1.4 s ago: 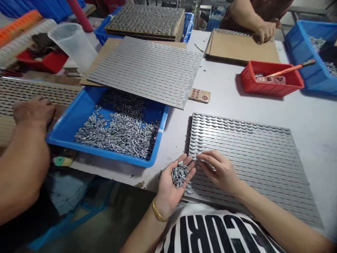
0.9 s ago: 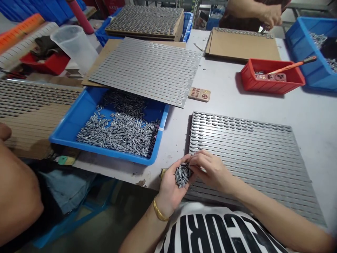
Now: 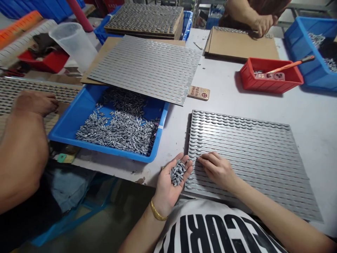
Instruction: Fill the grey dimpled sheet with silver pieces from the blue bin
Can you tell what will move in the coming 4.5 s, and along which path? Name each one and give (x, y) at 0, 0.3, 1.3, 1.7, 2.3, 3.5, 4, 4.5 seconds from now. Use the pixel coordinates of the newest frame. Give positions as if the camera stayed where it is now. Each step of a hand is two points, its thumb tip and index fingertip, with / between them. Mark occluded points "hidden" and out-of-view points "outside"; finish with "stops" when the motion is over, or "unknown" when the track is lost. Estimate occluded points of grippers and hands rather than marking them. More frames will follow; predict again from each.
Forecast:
handful of silver pieces: (178, 173) (182, 178) (168, 172) (174, 176) (180, 182) (171, 179) (167, 175) (170, 176)
left hand: (177, 161)/(181, 155) (180, 162)/(184, 159) (168, 162)/(171, 156) (173, 165)/(176, 158) (180, 167)/(183, 162) (169, 167)/(174, 160) (164, 164)/(168, 160) (168, 164)/(172, 161)
right hand: (205, 163)/(197, 160) (190, 167)/(180, 161) (206, 168)/(199, 165) (203, 168)/(195, 164) (187, 172)/(180, 168) (219, 173)/(212, 174) (202, 171)/(200, 170) (201, 167)/(199, 168)

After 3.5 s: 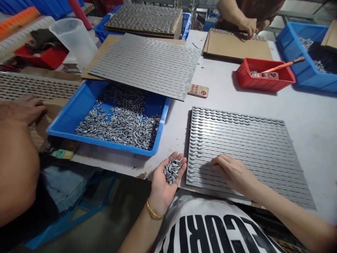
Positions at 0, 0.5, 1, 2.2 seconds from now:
right hand: (219, 166)/(212, 166) (202, 163)/(200, 164) (201, 160)/(200, 162) (187, 165)/(180, 162)

